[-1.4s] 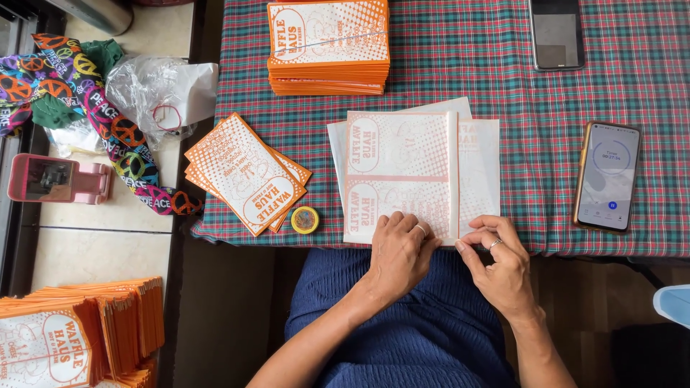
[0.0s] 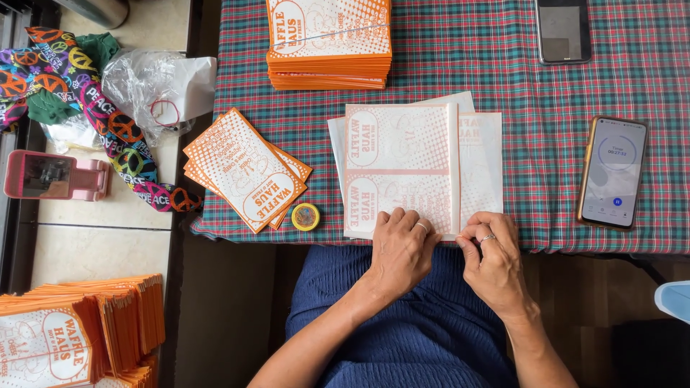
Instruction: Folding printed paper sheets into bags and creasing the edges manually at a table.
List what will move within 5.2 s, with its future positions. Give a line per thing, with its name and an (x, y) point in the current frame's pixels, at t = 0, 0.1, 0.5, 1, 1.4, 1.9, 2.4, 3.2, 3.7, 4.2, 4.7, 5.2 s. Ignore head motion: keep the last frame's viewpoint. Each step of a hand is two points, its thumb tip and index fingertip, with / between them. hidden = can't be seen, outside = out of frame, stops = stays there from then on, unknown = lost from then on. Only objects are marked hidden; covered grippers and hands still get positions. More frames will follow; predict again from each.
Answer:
left hand: (441, 236)/(427, 238) (440, 236)/(426, 238) (438, 237)/(427, 233) (437, 234)/(426, 235) (394, 239)/(374, 237) (371, 240)/(356, 244) (365, 234)/(353, 241) (350, 237)/(341, 236) (322, 220)/(310, 208) (404, 255)/(399, 238) (420, 256)/(418, 236) (435, 264)/(432, 245)
right hand: (456, 234)/(464, 242) (456, 234)/(464, 242) (456, 234)/(469, 240) (463, 258)/(451, 249) (439, 254)/(431, 242) (430, 259)/(429, 244) (437, 250)/(424, 241) (432, 251)/(425, 239) (436, 252)/(410, 244) (442, 253)/(412, 245) (452, 252)/(436, 244) (465, 261)/(452, 242)

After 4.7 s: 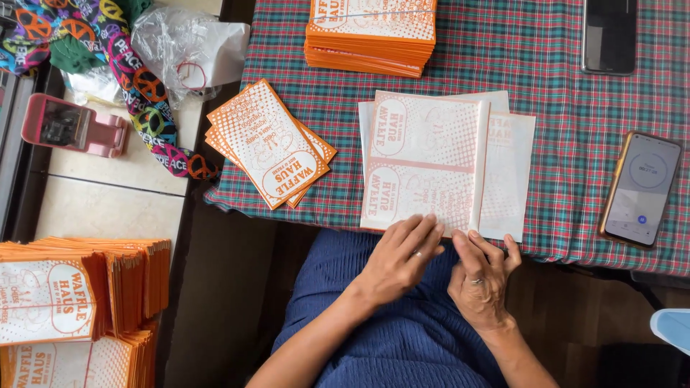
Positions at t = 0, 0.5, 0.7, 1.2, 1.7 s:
small round yellow cap: hidden hidden hidden (444, 232) (498, 241)
left hand: (441, 249)/(442, 228) (456, 258)/(457, 238) (400, 236)/(392, 221) (448, 255)/(446, 237) (419, 244)/(426, 232)
right hand: (470, 250)/(458, 238) (484, 259)/(475, 238) (486, 260)/(470, 238) (454, 263)/(449, 238) (484, 239)/(493, 241)

